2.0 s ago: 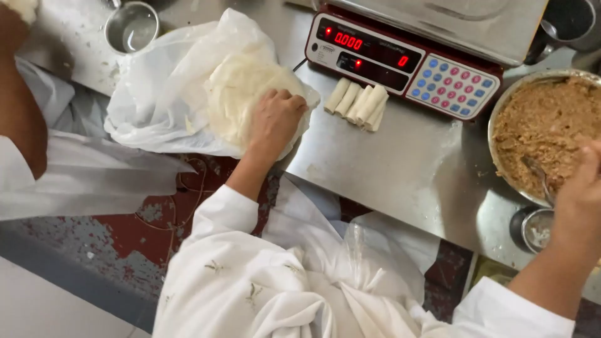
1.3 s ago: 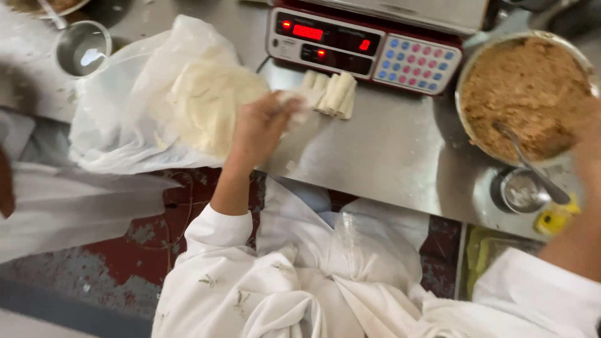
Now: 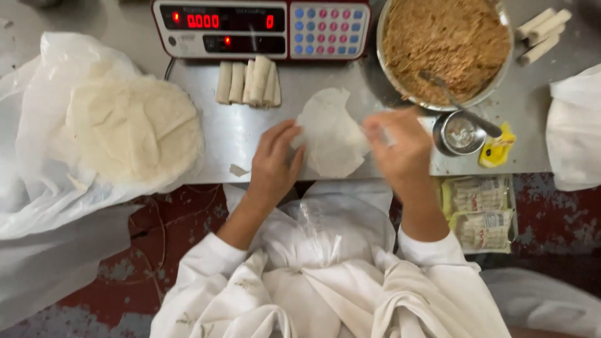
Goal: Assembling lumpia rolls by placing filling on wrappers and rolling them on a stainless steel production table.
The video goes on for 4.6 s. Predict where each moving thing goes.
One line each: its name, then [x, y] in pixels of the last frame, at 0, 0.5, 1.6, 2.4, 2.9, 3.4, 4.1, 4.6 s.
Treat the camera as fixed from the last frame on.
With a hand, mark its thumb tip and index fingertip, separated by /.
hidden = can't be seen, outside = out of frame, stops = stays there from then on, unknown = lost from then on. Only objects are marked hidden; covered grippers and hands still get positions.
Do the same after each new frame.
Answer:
metal fork: [458, 104] [458, 104] [458, 104] [463, 132] [434, 95] [429, 95] [453, 98] [452, 111]
thin lumpia wrapper: [332, 133] [326, 158] [343, 138] [343, 138] [343, 138] [343, 138] [343, 138] [337, 141]
left hand: [305, 146]/[301, 131] [313, 140]/[311, 136] [345, 210]/[369, 163] [346, 206]/[374, 164] [344, 204]/[374, 163] [350, 209]/[381, 162] [343, 159]/[342, 150] [313, 158]/[304, 134]
right hand: [361, 127]/[368, 124] [357, 165]/[357, 160] [384, 155]/[393, 133] [470, 140]/[457, 129] [448, 108]/[442, 100] [439, 111]/[432, 103] [466, 117]/[455, 106] [353, 163]/[366, 150]

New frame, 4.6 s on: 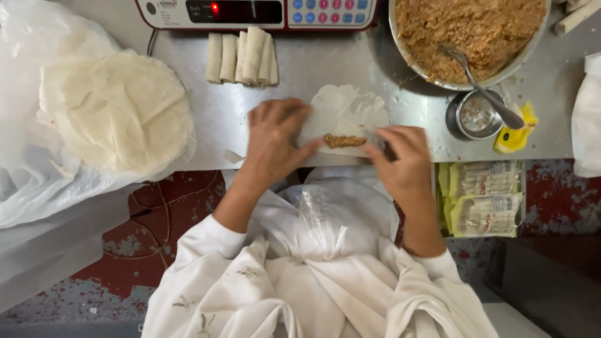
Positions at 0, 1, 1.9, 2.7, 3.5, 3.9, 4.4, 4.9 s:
thin lumpia wrapper: [346, 122] [343, 124] [340, 127] [340, 130] [344, 117] [353, 112] [355, 102] [347, 107]
left hand: [319, 142]/[310, 114] [359, 168]/[352, 132] [330, 145]/[339, 124] [332, 166]/[330, 135] [341, 137]/[340, 125] [333, 125]/[345, 111] [337, 104]/[345, 91] [341, 128]/[341, 94]
right hand: [364, 147]/[378, 132] [439, 131]/[469, 104] [360, 135]/[364, 114] [342, 160]/[347, 158] [340, 135]/[347, 124] [357, 113]/[357, 113] [366, 107]/[364, 96] [348, 124]/[356, 99]

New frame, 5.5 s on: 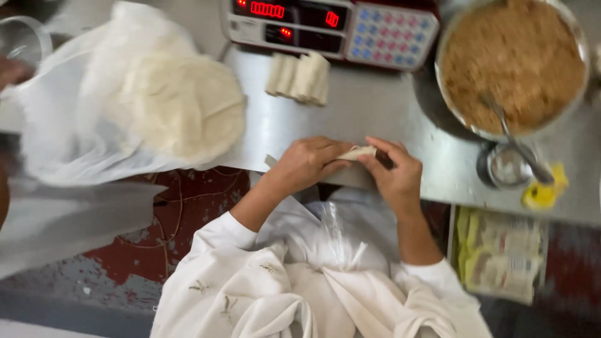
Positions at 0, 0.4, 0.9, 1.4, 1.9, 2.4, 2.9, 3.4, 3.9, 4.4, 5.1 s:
thin lumpia wrapper: [357, 153] [287, 69] [291, 72] stops
thin lumpia wrapper: hidden hidden [187, 99] [151, 92] [110, 41] [214, 97] [293, 139] [356, 173] [374, 150] [368, 165] [383, 144]
left hand: [351, 161]/[349, 144] [291, 74]/[283, 68] [184, 63]/[147, 43] [122, 48]/[121, 61] [80, 0]/[30, 17] unknown
right hand: [360, 157]/[371, 136] [356, 149]/[363, 133] [357, 153]/[361, 143] [353, 153]/[356, 145] [354, 154]/[355, 146] [355, 152]/[356, 144] [358, 152]/[360, 145] [377, 162]/[389, 151] [378, 209]/[375, 178] [404, 161]/[408, 161] [433, 168]/[438, 158]

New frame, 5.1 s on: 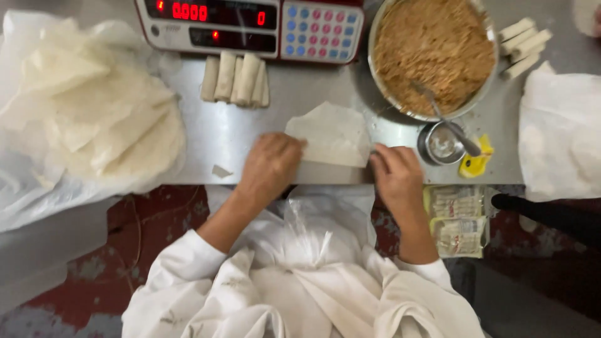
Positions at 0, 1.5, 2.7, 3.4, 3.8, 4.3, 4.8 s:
metal fork: [443, 119] [387, 138] [365, 162] [437, 113] stops
left hand: [303, 151]/[306, 143] [339, 159]/[340, 114] [343, 160]/[338, 139] [319, 156]/[318, 134] [304, 138]/[292, 127] [328, 166]/[323, 142] [335, 177]/[329, 144]
right hand: [379, 152]/[382, 143] [400, 150]/[395, 142] [392, 168]/[377, 162] [334, 159]/[341, 146] [360, 153]/[366, 150] [336, 163]/[354, 134] [415, 152]/[427, 127]

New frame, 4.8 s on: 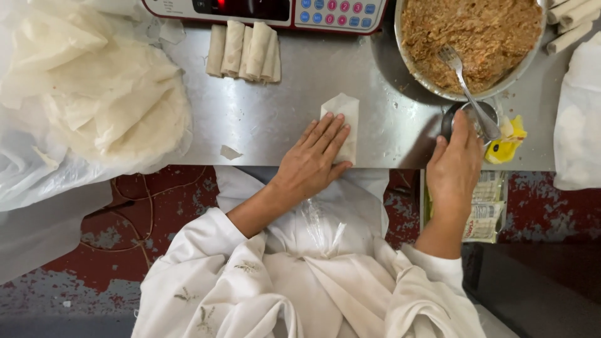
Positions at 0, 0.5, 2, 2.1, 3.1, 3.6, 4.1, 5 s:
thin lumpia wrapper: [341, 127] [344, 130] [347, 116] [347, 109] [347, 98] [344, 103] [271, 86] hidden
thin lumpia wrapper: hidden hidden hidden hidden hidden hidden [93, 81] outside
left hand: [355, 162]/[349, 127] [360, 166]/[354, 125] [344, 129]/[341, 125] [346, 132]/[344, 123] [336, 98]/[338, 88] [338, 120]/[338, 94] [267, 96]/[259, 91] outside
right hand: [444, 137]/[460, 109] [341, 123]/[343, 89] [345, 133]/[354, 126] [345, 130]/[350, 123] [359, 93]/[357, 89] [348, 109]/[350, 95] [316, 120]/[322, 97] [317, 120]/[316, 111]

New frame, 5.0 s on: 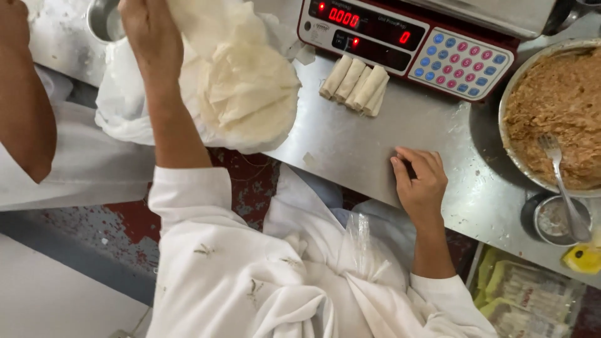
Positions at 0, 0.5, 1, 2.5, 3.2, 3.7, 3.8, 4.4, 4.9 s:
metal fork: [562, 188] [562, 188] [562, 188] [562, 188] [562, 188] outside [579, 161] [567, 172] [535, 172]
thin lumpia wrapper: [208, 26] [327, 57] [420, 194] [435, 167] stops
left hand: outside/[146, 19] [320, 45]/[313, 41] [398, 154]/[401, 154] [386, 176]/[393, 158] [399, 234]/[451, 207] [401, 236]/[459, 210] [400, 233]/[458, 208] [395, 227]/[454, 201] [424, 212]/[458, 174]
right hand: [395, 157]/[397, 149] [392, 151]/[405, 135] [426, 195]/[443, 189] [460, 210]/[465, 198] [467, 175]/[475, 161] outside [577, 188]/[577, 172] [576, 197]/[570, 178] [541, 191]/[542, 176]

